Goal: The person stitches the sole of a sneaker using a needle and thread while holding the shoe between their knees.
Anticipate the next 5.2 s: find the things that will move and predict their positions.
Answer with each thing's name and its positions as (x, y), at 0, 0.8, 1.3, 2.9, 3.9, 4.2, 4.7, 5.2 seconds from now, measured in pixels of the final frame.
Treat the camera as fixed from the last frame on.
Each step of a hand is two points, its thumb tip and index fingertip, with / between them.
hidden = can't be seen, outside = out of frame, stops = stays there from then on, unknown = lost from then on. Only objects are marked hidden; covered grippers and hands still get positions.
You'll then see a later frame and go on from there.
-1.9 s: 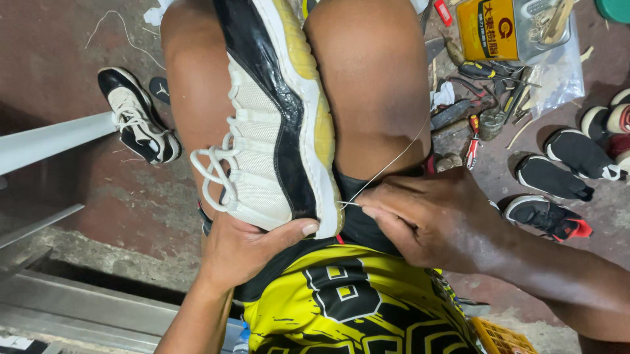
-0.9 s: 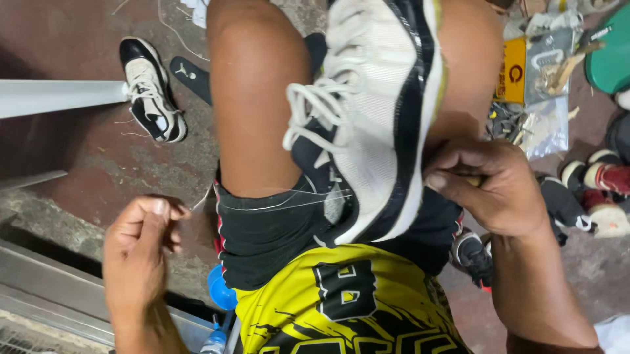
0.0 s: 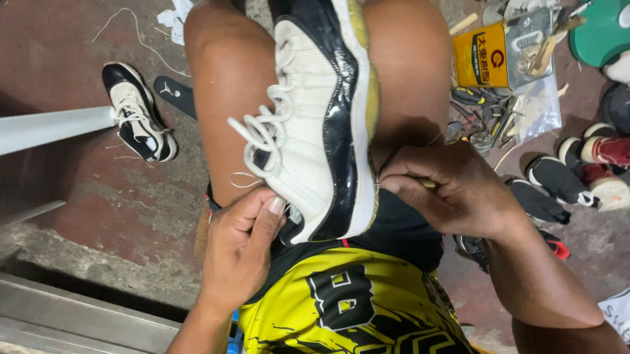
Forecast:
white and black sneaker: (320, 110) (301, 111) (309, 118) (318, 103) (314, 106) (323, 100) (306, 116) (313, 117)
wooden-handled stitching awl: (418, 182) (371, 197) hidden (427, 195) (428, 188) (428, 186) (440, 175) (407, 191)
white sewing thread: (246, 180) (414, 156) (418, 151) (386, 175) (390, 161) (401, 151) (400, 167) (394, 167)
left hand: (276, 204)/(289, 209) (298, 204)/(304, 189) (306, 203)/(314, 187) (365, 186)/(362, 182) (401, 220)/(385, 118) (413, 209)/(395, 106) (283, 208)/(291, 197) (311, 184)/(291, 199)
right hand: (387, 186)/(391, 183) (374, 205)/(384, 193) (383, 198)/(391, 185) (379, 218)/(390, 170) unknown

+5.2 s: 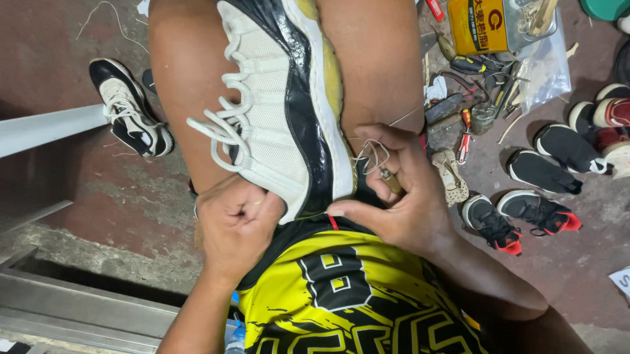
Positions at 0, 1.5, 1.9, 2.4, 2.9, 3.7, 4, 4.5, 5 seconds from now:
white and black sneaker: (281, 103) (277, 103) (273, 108) (270, 108) (277, 116) (261, 110) (259, 109) (274, 106) (277, 114)
wooden-handled stitching awl: (388, 178) (416, 175) (398, 168) (410, 133) (420, 138) (359, 193) (347, 192) (345, 186) (338, 190)
white sewing thread: (372, 153) (374, 151) (365, 168) (358, 171) (367, 183) (385, 154) (382, 135) stops
left hand: (283, 175)/(262, 192) (280, 186)/(269, 197) (269, 195)/(256, 211) (287, 191)/(288, 187) (289, 207)/(293, 196) (292, 201)/(295, 174) (293, 200)/(295, 171) (307, 195)/(298, 184) (296, 212)/(290, 208)
right hand: (334, 213)/(360, 134) (380, 216)/(388, 123) (380, 180)/(384, 169) (395, 143)/(392, 159) (397, 141)/(397, 158) (378, 204)/(357, 182) (362, 207)/(340, 184) (375, 202)/(346, 176) (365, 196)/(342, 184)

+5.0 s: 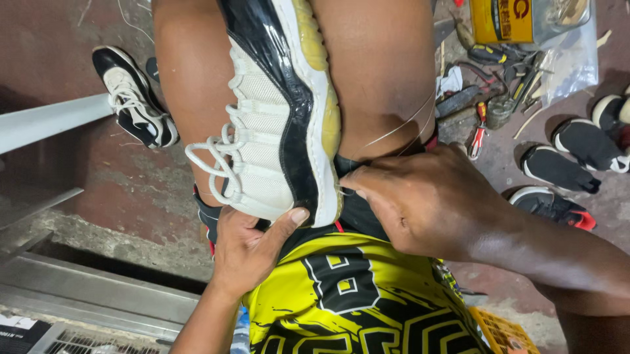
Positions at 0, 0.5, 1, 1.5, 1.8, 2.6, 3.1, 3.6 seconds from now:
white and black sneaker: (282, 108) (275, 124) (279, 116) (344, 124) (341, 109) (311, 120) (310, 133) (304, 147)
wooden-handled stitching awl: (346, 189) (344, 196) (352, 191) (436, 169) (431, 163) (393, 171) (418, 190) (369, 209)
white sewing thread: (396, 130) (396, 130) (396, 130) (396, 130) (307, 207) (214, 185) (216, 184) (396, 130)
left hand: (303, 211)/(296, 206) (313, 219)/(307, 186) (303, 222)/(296, 197) (141, 233)/(133, 227) (265, 189)/(236, 166) (287, 212)/(277, 206) (276, 196)/(289, 210) (299, 224)/(307, 211)
right hand: (374, 196)/(351, 183) (363, 198)/(351, 193) (339, 189)/(344, 188) (410, 178)/(408, 177) (407, 171)/(403, 168) (385, 175)/(387, 172) (386, 196)/(385, 191) (381, 218)/(377, 210)

